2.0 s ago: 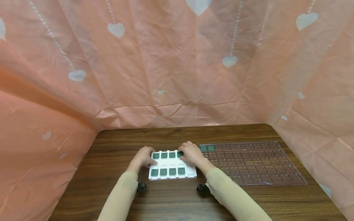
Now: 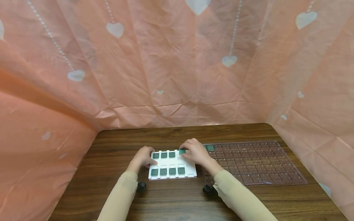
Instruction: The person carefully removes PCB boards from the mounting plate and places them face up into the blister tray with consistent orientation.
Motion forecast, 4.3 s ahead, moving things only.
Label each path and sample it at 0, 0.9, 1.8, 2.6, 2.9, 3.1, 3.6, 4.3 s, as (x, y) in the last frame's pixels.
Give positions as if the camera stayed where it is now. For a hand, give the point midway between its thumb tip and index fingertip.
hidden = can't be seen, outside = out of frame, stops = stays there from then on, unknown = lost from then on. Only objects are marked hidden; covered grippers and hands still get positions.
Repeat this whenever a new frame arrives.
small square green PCB: (182, 152) (189, 152) (203, 147) (215, 146) (217, 145) stops
right hand: (184, 152) (190, 152) (205, 147) (218, 146) (219, 145) stops

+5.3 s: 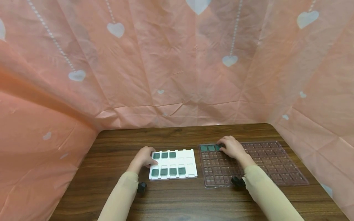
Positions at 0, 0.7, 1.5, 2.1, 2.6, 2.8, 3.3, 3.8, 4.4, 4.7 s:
right hand: (221, 146) (224, 146) (224, 145) (218, 146) (210, 149) (208, 150) (201, 154) (196, 157) (193, 160) (193, 161)

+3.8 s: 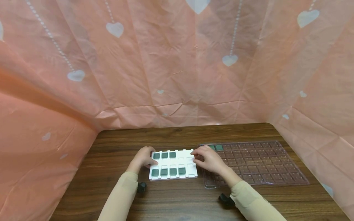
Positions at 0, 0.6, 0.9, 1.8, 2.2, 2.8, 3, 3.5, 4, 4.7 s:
right hand: (196, 157) (193, 160) (193, 161) (187, 167) (184, 171) (183, 172) (183, 172) (183, 171) (184, 171) (186, 168)

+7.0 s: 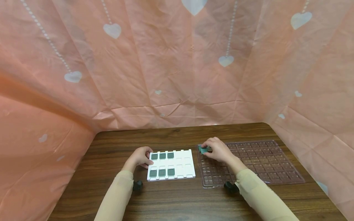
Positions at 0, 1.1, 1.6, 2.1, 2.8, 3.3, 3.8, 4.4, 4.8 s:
right hand: (206, 151) (205, 154) (205, 154) (205, 153) (208, 148) (205, 148) (198, 150) (188, 154) (184, 156)

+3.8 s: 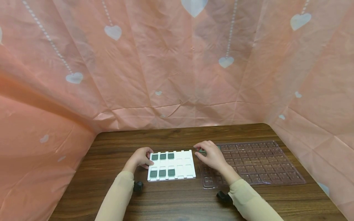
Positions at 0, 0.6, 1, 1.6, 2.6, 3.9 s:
right hand: (198, 150) (189, 154) (184, 157) (178, 156) (174, 154) (173, 156)

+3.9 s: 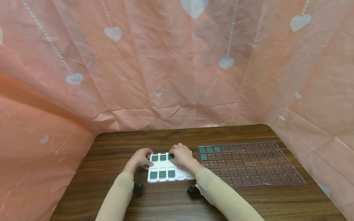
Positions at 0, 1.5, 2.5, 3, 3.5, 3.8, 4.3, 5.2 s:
small square green PCB: (171, 157) (171, 155) (175, 155) (179, 155) (188, 154) (193, 154) (203, 153) (212, 153)
right hand: (173, 157) (173, 155) (177, 155) (181, 155) (189, 155) (195, 155) (205, 154) (214, 153)

